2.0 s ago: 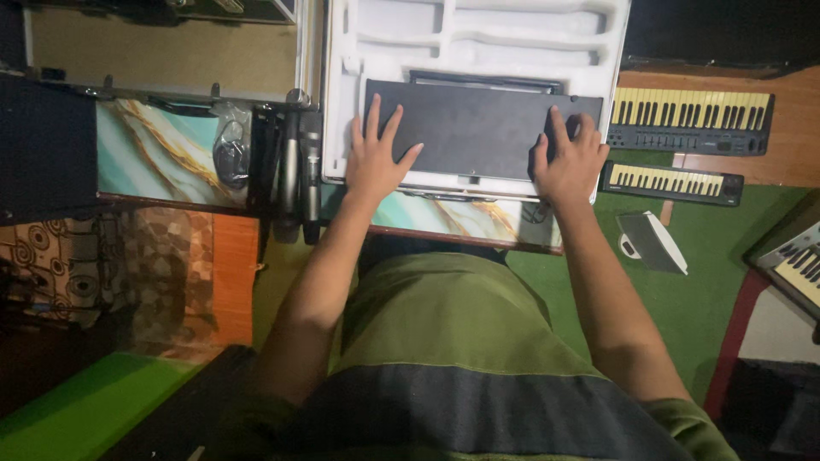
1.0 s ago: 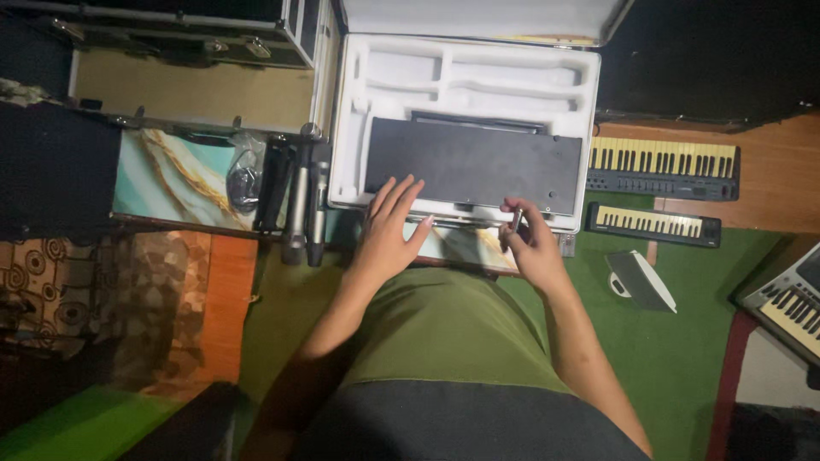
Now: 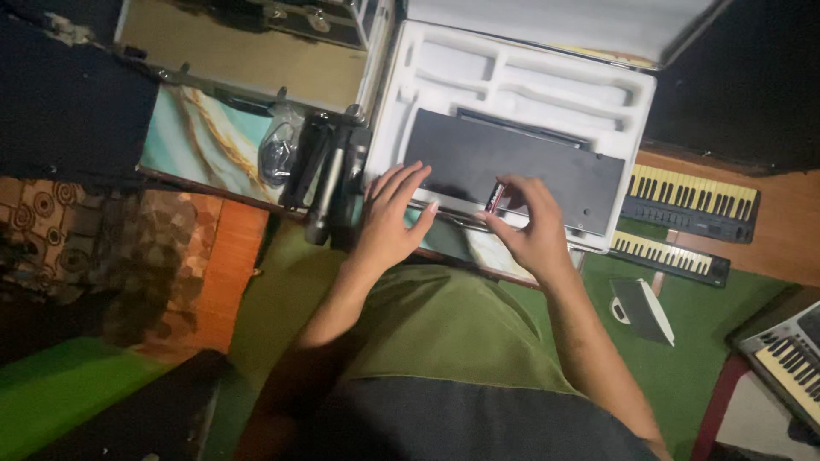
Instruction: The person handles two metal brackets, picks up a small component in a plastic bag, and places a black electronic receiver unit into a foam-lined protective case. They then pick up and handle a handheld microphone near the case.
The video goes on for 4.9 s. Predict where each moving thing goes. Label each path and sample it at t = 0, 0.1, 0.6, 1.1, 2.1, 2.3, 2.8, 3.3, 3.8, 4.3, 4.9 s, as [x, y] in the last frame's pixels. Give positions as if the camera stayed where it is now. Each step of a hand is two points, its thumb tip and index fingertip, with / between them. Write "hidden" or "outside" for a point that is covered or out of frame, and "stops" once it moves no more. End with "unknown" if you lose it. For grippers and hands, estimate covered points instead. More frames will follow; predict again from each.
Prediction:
small battery: [493, 196] [480, 187] [412, 136] [404, 53] [403, 35] [402, 41] [402, 49] stops
left hand: [432, 206]/[426, 169] [418, 200]/[409, 162] [340, 145]/[330, 102] [349, 77]/[341, 35] [358, 78]/[348, 37] [357, 79]/[348, 37] [341, 98]/[329, 48] [268, 141]/[256, 82] [227, 231]/[228, 184] [214, 303]/[207, 258] [184, 249]/[184, 223]
right hand: [480, 218]/[501, 181] [466, 208]/[485, 171] [392, 154]/[409, 115] [387, 64]/[405, 28] [391, 51]/[402, 16] [382, 53]/[401, 22] [379, 66]/[399, 34] [364, 142]/[381, 98] [357, 260]/[378, 225] [346, 329]/[362, 294] [298, 291]/[315, 259]

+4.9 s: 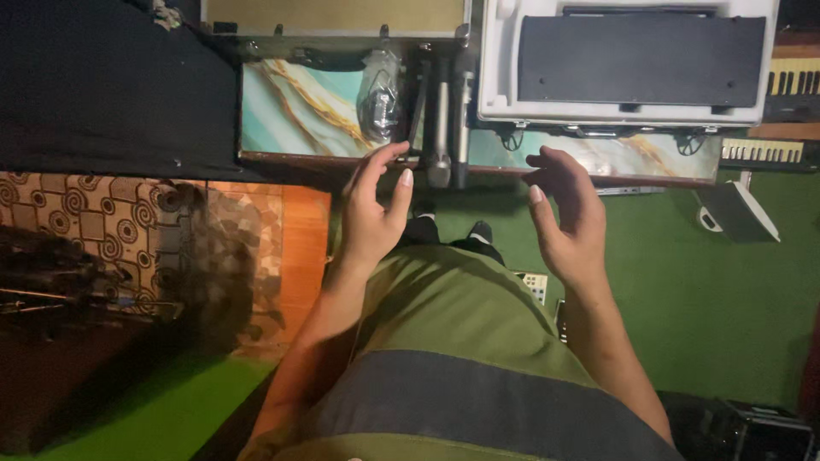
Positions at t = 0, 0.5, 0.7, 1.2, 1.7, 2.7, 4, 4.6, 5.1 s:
black metal bracket: [419, 110] [419, 110] [419, 110] [417, 103] [428, 92] [483, 58] [498, 37] [497, 47] [499, 46]
left hand: [408, 172]/[402, 145] [388, 128]/[389, 118] [402, 124]/[400, 115] [402, 128]/[400, 113] [414, 131]/[411, 107] [475, 115]/[470, 77] [510, 35]/[496, 32] [514, 36]/[500, 22] [516, 33]/[501, 30]
right hand: [532, 191]/[547, 152] [440, 156]/[442, 136] [422, 163]/[416, 136] [426, 162]/[414, 144] [426, 161]/[422, 139] [490, 144]/[485, 114] [521, 88]/[509, 75] [516, 106]/[504, 87] [519, 99]/[506, 78]

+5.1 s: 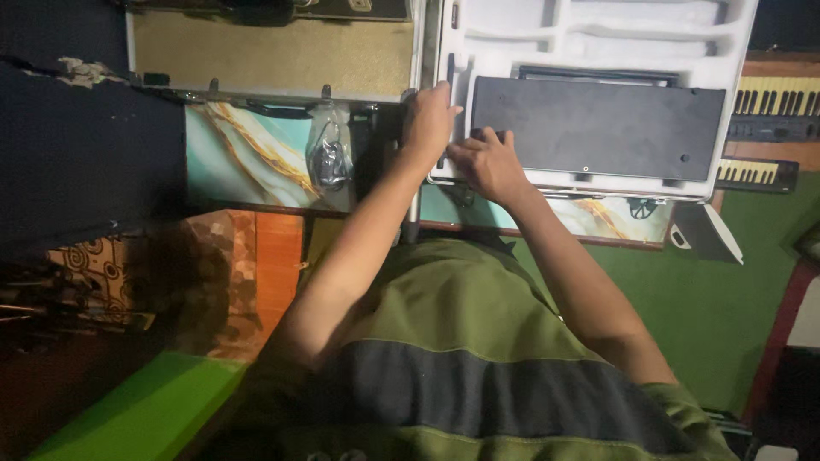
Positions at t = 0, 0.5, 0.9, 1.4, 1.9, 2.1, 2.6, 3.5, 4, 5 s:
black metal bracket: [366, 146] [366, 146] [366, 146] [366, 146] [366, 146] [366, 146] [370, 153] [360, 160] [333, 209] [372, 236]
left hand: [461, 104]/[446, 101] [455, 208]/[459, 152] [387, 266]/[381, 182] [214, 318]/[219, 244] [212, 288]/[202, 245] [298, 215]/[298, 202] [357, 178]/[355, 180] [345, 175]/[343, 175] [310, 249]/[306, 244] [317, 233]/[322, 223]
right hand: [463, 172]/[450, 150] [564, 205]/[569, 160] [532, 249]/[542, 192] [390, 297]/[396, 253] [332, 308]/[342, 267] [343, 233]/[347, 218] [370, 198]/[375, 200] [348, 191]/[352, 183] [307, 277]/[323, 228] [354, 297]/[370, 280]

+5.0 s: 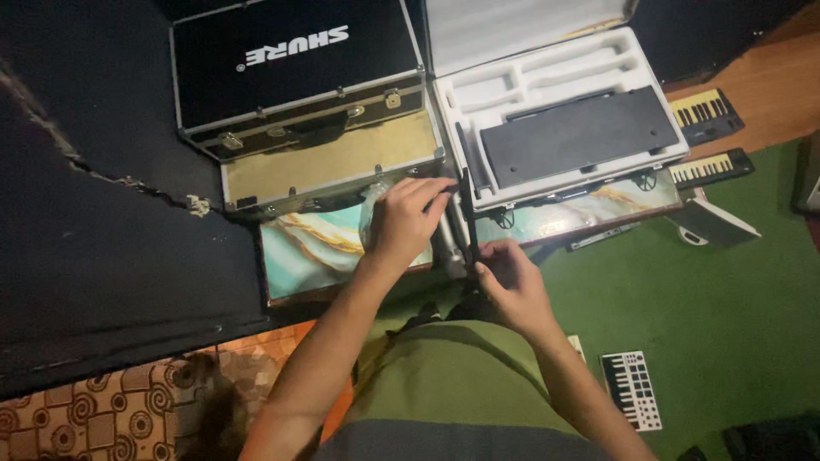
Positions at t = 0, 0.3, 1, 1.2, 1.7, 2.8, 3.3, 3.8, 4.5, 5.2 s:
black metal bracket: [469, 220] [486, 199] [515, 131] [508, 132] [487, 144] [483, 142] [484, 145] [485, 144] [482, 152] [482, 152]
left hand: [447, 195]/[450, 182] [466, 173]/[469, 162] [498, 114]/[495, 107] [493, 108]/[490, 102] [471, 117]/[469, 114] [470, 117]/[469, 116] [469, 118]/[469, 115] [476, 117]/[468, 113] [484, 141]/[477, 147] [489, 140]/[475, 145]
right hand: [476, 267]/[483, 250] [489, 244]/[498, 231] [524, 167]/[530, 169] [515, 156]/[522, 160] [491, 163]/[499, 161] [485, 166]/[494, 165] [483, 169]/[492, 164] [485, 169]/[493, 162] [484, 173]/[494, 166] [493, 172]/[493, 159]

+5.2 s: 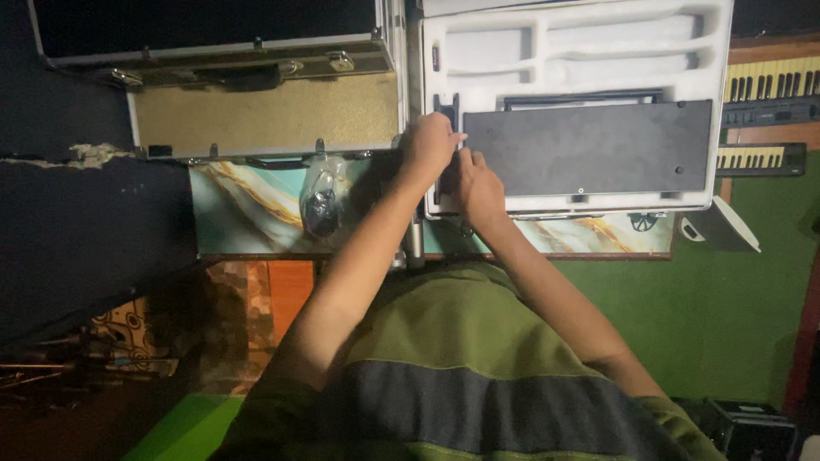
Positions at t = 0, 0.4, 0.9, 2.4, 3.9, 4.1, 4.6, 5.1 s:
silver handheld microphone: [392, 221] [392, 221] [392, 221] [392, 221] [383, 225] [386, 225] [375, 248] [369, 306]
left hand: [465, 136]/[446, 137] [453, 154]/[460, 106] [451, 151]/[457, 111] [343, 309]/[324, 243] [363, 254]/[385, 239] [367, 244]/[393, 233] [359, 261]/[381, 245] [303, 299]/[290, 268]
right hand: [459, 177]/[463, 161] [461, 204]/[459, 172] [462, 205]/[458, 175] [477, 284]/[481, 235] [372, 292]/[398, 265] [368, 290]/[400, 259] [368, 315]/[393, 283] [429, 365]/[418, 340]

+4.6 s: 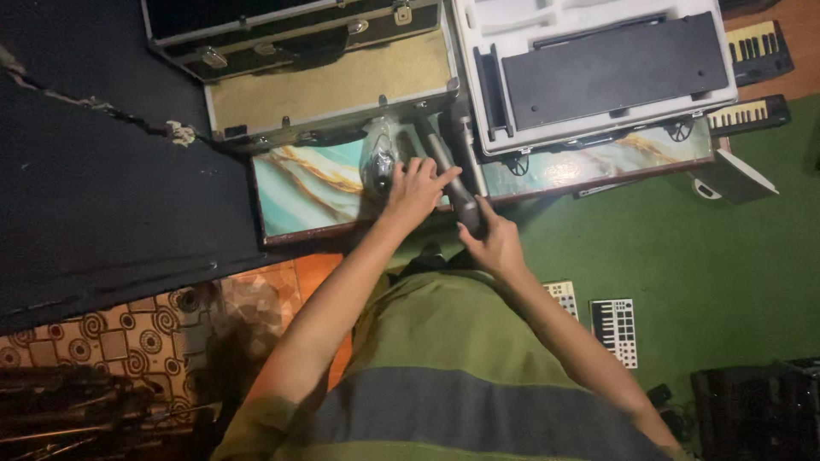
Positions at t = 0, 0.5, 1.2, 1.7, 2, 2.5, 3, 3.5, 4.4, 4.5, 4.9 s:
silver handheld microphone: [450, 177] [470, 200] [485, 194] [530, 194] [591, 189] [734, 161] [749, 153] [723, 90] [709, 27] [713, 23] [719, 3]
left hand: [436, 193]/[458, 168] [415, 188]/[405, 151] [408, 192]/[404, 170] [450, 192]/[447, 168] [509, 187]/[505, 162] [650, 164]/[643, 140] [675, 162]/[664, 140] [655, 103]/[646, 81] [658, 49]/[647, 23] [663, 42]/[653, 15] [667, 24]/outside
right hand: [461, 228]/[478, 194] [547, 227]/[525, 218] [572, 206]/[563, 184] [618, 210]/[630, 178] [679, 212]/[694, 177] outside outside [804, 103]/outside [768, 36]/outside [775, 33]/outside [785, 13]/outside

